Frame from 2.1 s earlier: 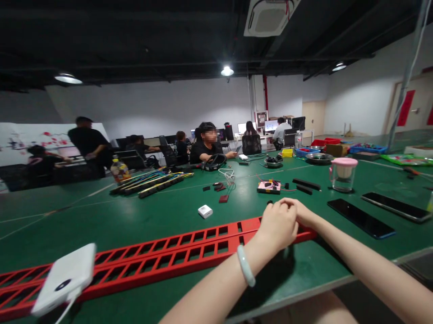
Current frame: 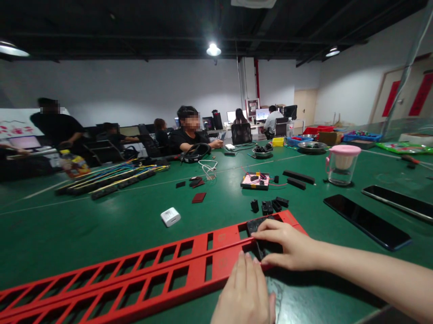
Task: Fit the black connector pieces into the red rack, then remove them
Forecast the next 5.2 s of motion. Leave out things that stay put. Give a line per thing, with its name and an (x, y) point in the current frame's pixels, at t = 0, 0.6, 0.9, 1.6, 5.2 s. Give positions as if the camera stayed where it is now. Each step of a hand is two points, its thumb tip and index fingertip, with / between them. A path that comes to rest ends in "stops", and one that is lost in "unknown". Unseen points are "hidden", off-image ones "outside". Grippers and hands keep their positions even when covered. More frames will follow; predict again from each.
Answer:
left hand: (265, 291)/(258, 264) (267, 289)/(258, 264) (265, 290)/(257, 265) (268, 291)/(257, 261) (278, 296)/(273, 261)
right hand: (265, 269)/(250, 238) (263, 266)/(249, 243) (263, 266)/(250, 243) (263, 269)/(252, 248) unknown

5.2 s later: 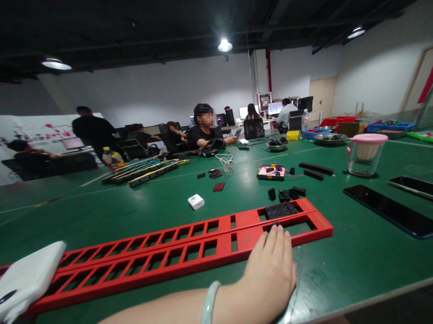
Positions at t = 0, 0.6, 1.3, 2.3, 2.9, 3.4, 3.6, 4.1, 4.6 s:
black connector piece: (272, 193) (272, 193) hidden (281, 183) (284, 216) (286, 220) (286, 221) stops

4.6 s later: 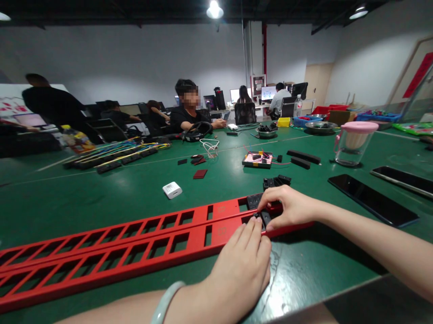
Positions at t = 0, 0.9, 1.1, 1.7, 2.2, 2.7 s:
right hand: (269, 234)/(259, 214) (273, 239)/(268, 224) (272, 237)/(267, 225) (278, 177)/(271, 172) (268, 186)/(264, 176) (265, 187)/(263, 177)

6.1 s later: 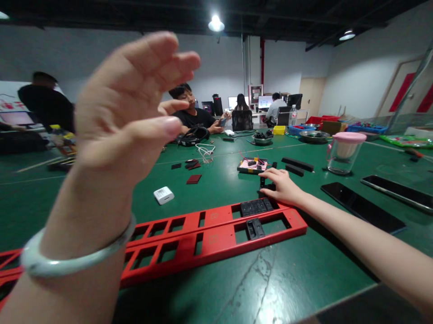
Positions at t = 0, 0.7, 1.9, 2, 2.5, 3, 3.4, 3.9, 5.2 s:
black connector piece: (262, 183) (263, 182) (263, 186) (263, 186) (264, 183) (268, 176) (267, 178) (262, 214) (265, 223)
right hand: (262, 190)/(259, 177) (263, 192)/(258, 178) (263, 194)/(258, 179) (263, 194)/(258, 180) (264, 192)/(261, 178) (266, 180)/(266, 171) (265, 183)/(264, 173) (268, 228)/(258, 210) (272, 240)/(263, 218)

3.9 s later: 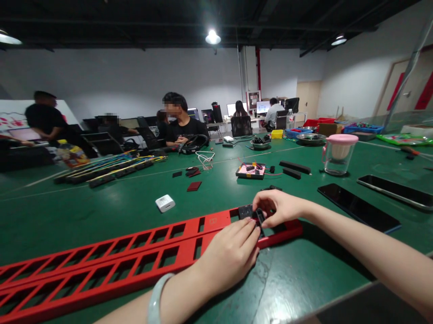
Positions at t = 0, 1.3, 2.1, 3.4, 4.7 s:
black connector piece: (259, 218) (262, 227) (264, 222) hidden hidden
left hand: (257, 248)/(263, 231) (258, 250)/(264, 232) (259, 252)/(272, 233) (260, 256)/(275, 243) (259, 254)/(275, 243)
right hand: (265, 232)/(255, 214) (269, 243)/(260, 222) (267, 224)/(261, 212) (263, 197)/(260, 192) (263, 198)/(259, 185)

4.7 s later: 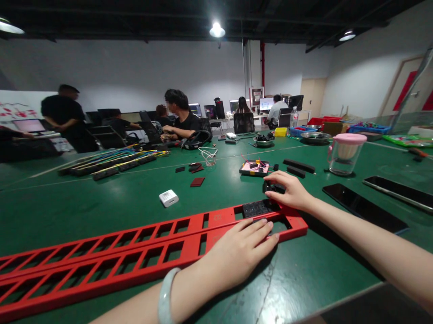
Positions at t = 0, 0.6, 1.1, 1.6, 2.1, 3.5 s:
black connector piece: (269, 187) (270, 212) (273, 217) stops
right hand: (268, 195)/(264, 183) (276, 222)/(264, 208) (278, 229)/(266, 214) (280, 233)/(268, 218) (280, 234)/(269, 218) (281, 240)/(254, 209)

